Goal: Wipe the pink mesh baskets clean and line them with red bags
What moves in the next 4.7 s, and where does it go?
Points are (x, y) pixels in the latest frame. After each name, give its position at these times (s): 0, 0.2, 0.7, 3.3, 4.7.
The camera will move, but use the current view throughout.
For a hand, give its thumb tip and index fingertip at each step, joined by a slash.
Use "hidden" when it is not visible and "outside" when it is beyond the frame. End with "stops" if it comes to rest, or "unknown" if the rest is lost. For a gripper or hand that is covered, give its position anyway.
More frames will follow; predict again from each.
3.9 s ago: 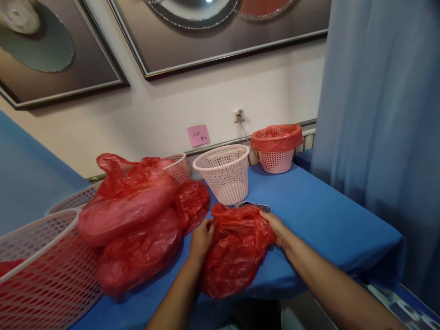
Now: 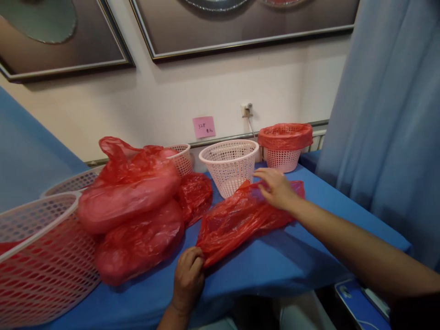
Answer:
red plastic bag: (244, 216) (239, 219) (262, 216) (248, 76) (231, 143)
pink mesh basket: (231, 167) (231, 167) (231, 167) (231, 167) (235, 186)
left hand: (195, 262)/(205, 264) (192, 265)/(203, 265) (189, 256)/(197, 254) unknown
right hand: (263, 185)/(254, 176) (245, 188)/(240, 188) (295, 147)/(296, 154) (292, 89)/(293, 87) (241, 170)/(243, 171)

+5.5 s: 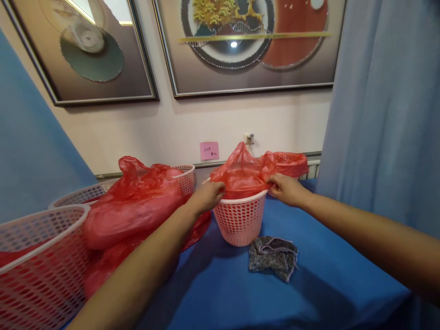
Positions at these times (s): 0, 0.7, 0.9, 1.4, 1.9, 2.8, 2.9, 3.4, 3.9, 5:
red plastic bag: (241, 174) (234, 177) (234, 177) (238, 178) (237, 179) (241, 182) (241, 183) (240, 180) (242, 180) (234, 184)
left hand: (222, 190)/(225, 192) (212, 193)/(206, 195) (212, 198)/(213, 189) (204, 203)/(205, 203) (203, 212)/(206, 213) (214, 213)/(215, 215) (214, 214)/(215, 216) (213, 207)/(215, 197) (225, 204)/(230, 197) (205, 186)/(202, 183)
right hand: (273, 189)/(265, 187) (260, 172)/(265, 179) (268, 173)/(260, 172) (283, 186)/(279, 185) (282, 194)/(282, 196) (264, 211)/(252, 206) (252, 208)/(241, 203) (247, 200)/(243, 203) (246, 204)/(237, 194) (249, 201)/(254, 205)

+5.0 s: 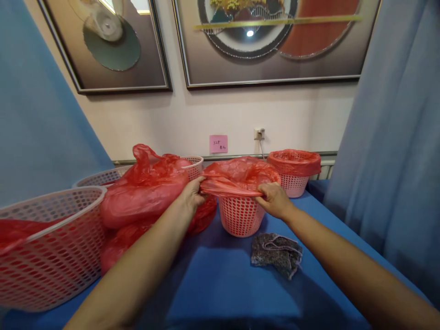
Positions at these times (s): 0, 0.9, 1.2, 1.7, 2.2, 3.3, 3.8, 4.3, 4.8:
left hand: (212, 177)/(210, 173) (209, 177)/(204, 171) (207, 183)/(204, 176) (213, 194)/(211, 182) (223, 203)/(218, 192) (215, 196)/(213, 186) (233, 202)/(238, 192) (221, 206)/(222, 208) (220, 196)/(224, 194)
right hand: (255, 195)/(261, 200) (248, 197)/(247, 192) (246, 202)/(253, 199) (268, 187)/(274, 195) (240, 201)/(241, 196) (253, 201)/(252, 197) (250, 198)/(243, 193) (256, 197)/(247, 190) (262, 194)/(253, 185)

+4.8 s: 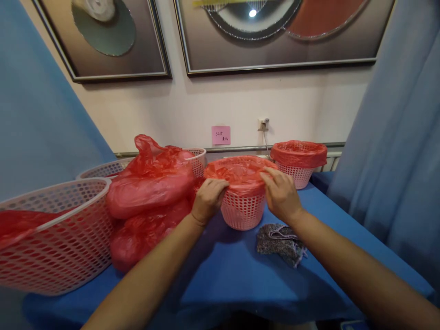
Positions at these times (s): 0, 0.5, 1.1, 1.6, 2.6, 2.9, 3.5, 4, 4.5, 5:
red plastic bag: (241, 173) (243, 171) (246, 172) (244, 172) (247, 172) (247, 168) (247, 172) (248, 171) (257, 169) (256, 171)
pink mesh basket: (241, 197) (243, 195) (244, 195) (243, 194) (247, 193) (248, 193) (249, 193) (250, 192) (256, 189) (258, 189)
left hand: (224, 186)/(228, 184) (236, 198)/(237, 199) (219, 182)/(218, 183) (220, 185)/(219, 188) (231, 190)/(233, 190) (242, 188)/(244, 181) (236, 186)/(236, 186) (236, 200)/(227, 180) (237, 199)/(238, 181) (238, 202)/(243, 187)
right hand: (267, 184)/(258, 175) (247, 191)/(242, 189) (253, 191)/(247, 188) (254, 197)/(252, 199) (257, 184)/(261, 180) (257, 184)/(264, 186) (273, 172)/(269, 174) (273, 181)/(271, 167) (258, 193)/(251, 188) (288, 182)/(283, 179)

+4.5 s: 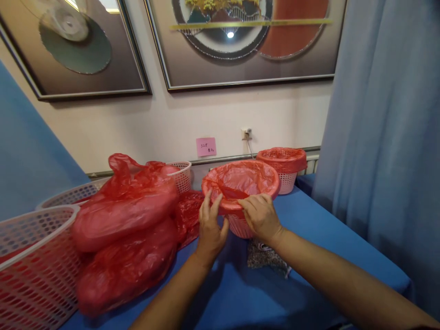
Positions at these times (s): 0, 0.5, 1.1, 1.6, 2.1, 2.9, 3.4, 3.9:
red plastic bag: (241, 182) (240, 185) (254, 172) stops
pink mesh basket: (241, 204) (244, 203) (253, 191) (251, 191) (253, 190) (255, 190) (252, 189) (252, 188)
left hand: (223, 216)/(222, 197) (224, 218)/(228, 202) (229, 228)/(232, 219) (236, 189)/(236, 192) (252, 187)/(253, 180) (251, 193)/(253, 194) (230, 189)/(229, 181) (227, 231)/(228, 231)
right hand: (244, 208)/(236, 203) (272, 193)/(267, 190) (267, 191)/(262, 180) (269, 181)/(263, 166) (280, 176)/(276, 169) (278, 184)/(278, 185) (282, 179)/(280, 170) (267, 180)/(267, 172)

